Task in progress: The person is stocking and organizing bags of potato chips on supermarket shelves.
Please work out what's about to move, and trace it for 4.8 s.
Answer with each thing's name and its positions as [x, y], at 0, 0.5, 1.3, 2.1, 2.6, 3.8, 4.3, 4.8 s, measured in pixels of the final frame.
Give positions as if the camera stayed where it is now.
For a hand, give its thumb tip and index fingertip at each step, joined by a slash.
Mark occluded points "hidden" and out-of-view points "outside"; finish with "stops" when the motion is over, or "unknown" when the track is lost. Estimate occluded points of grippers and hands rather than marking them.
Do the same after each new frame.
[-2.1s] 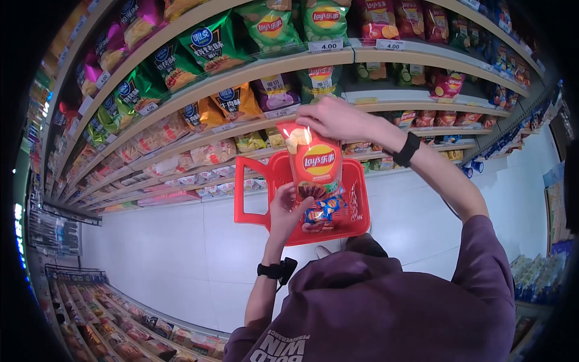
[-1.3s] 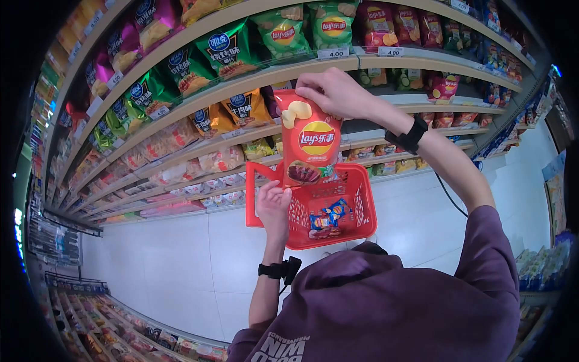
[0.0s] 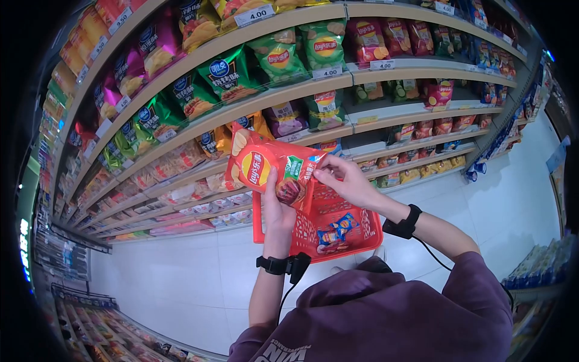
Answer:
red Lay's chip bag: [271, 170] [283, 174] [300, 186] [315, 174] [312, 170] [286, 165] [313, 166] [323, 172]
left hand: [269, 170]/[279, 163] [232, 181]/[239, 169] [255, 182]/[257, 183] [287, 177]/[261, 162] [304, 185]/[302, 175] [305, 192]/[279, 171] [298, 188]/[281, 172] [332, 191]/[308, 172]
right hand: [316, 174]/[317, 172] [327, 166]/[326, 163] [348, 172]/[348, 172] [317, 185]/[322, 155] [314, 169]/[320, 153] [309, 195]/[308, 163] [320, 175]/[322, 157] [338, 158]/[319, 161]

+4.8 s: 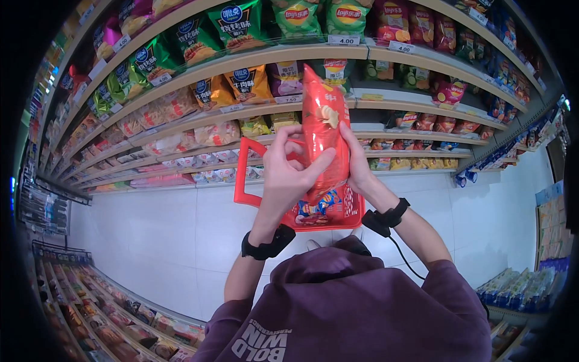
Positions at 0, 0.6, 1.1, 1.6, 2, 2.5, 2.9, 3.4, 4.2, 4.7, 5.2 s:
red Lay's chip bag: [325, 134] [307, 135] [263, 153] [302, 144] [314, 155] [422, 137] [467, 133] [480, 133] [464, 120] [482, 144] [492, 144]
left hand: [332, 154]/[309, 131] [318, 145]/[296, 127] [254, 158]/[278, 148] [303, 164]/[296, 147] [323, 173]/[307, 159] [412, 157]/[412, 143] [458, 147]/[448, 130] [483, 145]/[472, 131] [469, 124]/[457, 119] [492, 151]/[479, 142] [497, 149]/[486, 144]
right hand: [342, 123]/[321, 123] [316, 138]/[326, 127] [288, 191]/[280, 147] [310, 161]/[315, 133] [340, 177]/[348, 148] [417, 173]/[422, 142] [473, 151]/[466, 133] [489, 132]/[481, 127] [471, 121]/[462, 118] [486, 144]/[475, 139] [500, 143]/[488, 139]

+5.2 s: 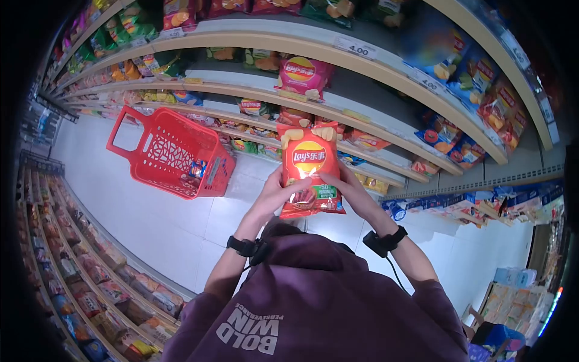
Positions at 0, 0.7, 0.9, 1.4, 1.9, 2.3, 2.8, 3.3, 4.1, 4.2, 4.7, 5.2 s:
red Lay's chip bag: [309, 170] [314, 200] [309, 198] [322, 186] [397, 66] [386, 59] [434, 65] [414, 62] [332, 79] [284, 76] [207, 152] [299, 197]
left hand: [308, 181]/[303, 166] [307, 205]/[302, 181] [305, 200]/[301, 182] [311, 190]/[309, 172] [393, 88]/[380, 58] [382, 74]/[361, 39] [401, 118]/[416, 93] [405, 135]/[381, 69] [341, 161]/[305, 79] [320, 163]/[278, 79] [205, 176]/[215, 142] [292, 224]/[300, 185]
right hand: [323, 174]/[324, 159] [318, 213]/[322, 181] [317, 210]/[322, 180] [331, 197]/[333, 172] [415, 107]/[427, 71] [425, 97]/[440, 63] [411, 119]/[428, 76] [439, 96]/[417, 65] [317, 160]/[358, 80] [290, 187]/[322, 89] [264, 212]/[250, 200] [295, 246]/[331, 187]

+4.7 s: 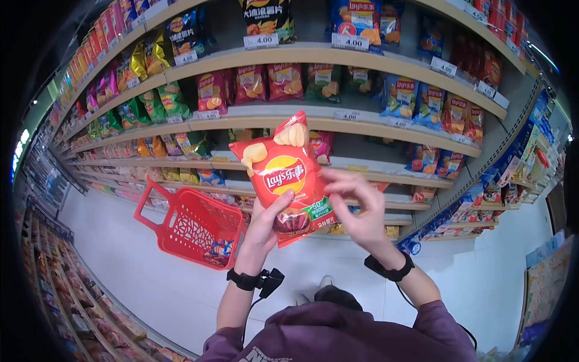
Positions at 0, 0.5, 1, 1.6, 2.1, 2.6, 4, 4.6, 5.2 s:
red Lay's chip bag: [286, 181] [344, 199] [439, 192] [455, 201] [427, 176] [431, 139] [499, 82] [497, 71] [498, 73]
left hand: [289, 192]/[286, 178] [345, 215]/[341, 197] [433, 213]/[427, 198] [450, 214]/[446, 196] [426, 188]/[418, 170] [427, 142]/[416, 130] [502, 81]/[490, 75] [501, 77]/[490, 65] [498, 88]/[491, 70]
right hand: [333, 197]/[328, 188] [350, 226]/[359, 194] [442, 215]/[446, 191] [455, 213]/[456, 193] [431, 188]/[429, 168] [440, 139]/[434, 130] [509, 87]/[500, 79] [503, 72]/[504, 66] [504, 80]/[505, 76]

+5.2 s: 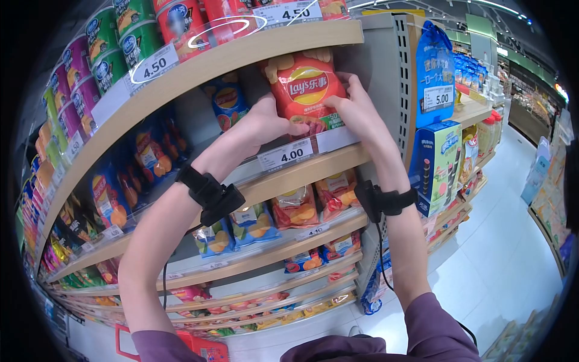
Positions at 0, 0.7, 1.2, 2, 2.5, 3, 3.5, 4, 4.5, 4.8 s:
left hand: [310, 129]/[294, 99] [269, 53]/[272, 54] [263, 55]/[262, 52] [310, 94]/[287, 85] [286, 57]/[280, 57] [295, 56]/[285, 53] [317, 87]/[288, 81] [315, 110]/[288, 98] [318, 118]/[294, 99] [301, 108]/[292, 62]
right hand: [325, 95]/[337, 78] [333, 46]/[325, 50] [332, 47]/[326, 45] [315, 61]/[316, 66] [322, 59]/[323, 62] [338, 62]/[330, 60] [332, 55]/[330, 58] [328, 79]/[344, 76] [342, 81]/[350, 75] [308, 98]/[317, 65]

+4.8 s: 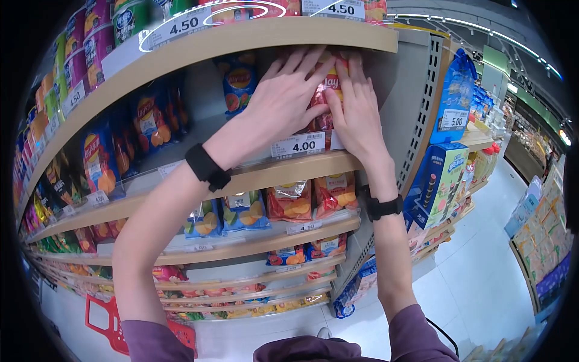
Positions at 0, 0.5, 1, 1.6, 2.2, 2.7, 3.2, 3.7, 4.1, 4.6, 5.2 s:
left hand: [324, 101]/[326, 55] [329, 120]/[331, 72] [328, 116]/[325, 70] [307, 47]/[305, 51] [314, 41]/[311, 46] [335, 70]/[314, 66] [341, 124]/[321, 98] [341, 114]/[315, 101] [331, 77]/[307, 83] [335, 59]/[313, 56] [341, 104]/[327, 56]
right hand: [332, 93]/[348, 64] [337, 94]/[348, 66] [351, 96]/[357, 70] [324, 132]/[324, 109] [321, 78]/[329, 56] [339, 93]/[348, 70] [340, 109]/[368, 85] [355, 105]/[367, 83] [338, 108]/[347, 84] [347, 101]/[352, 83] [349, 81]/[355, 60]

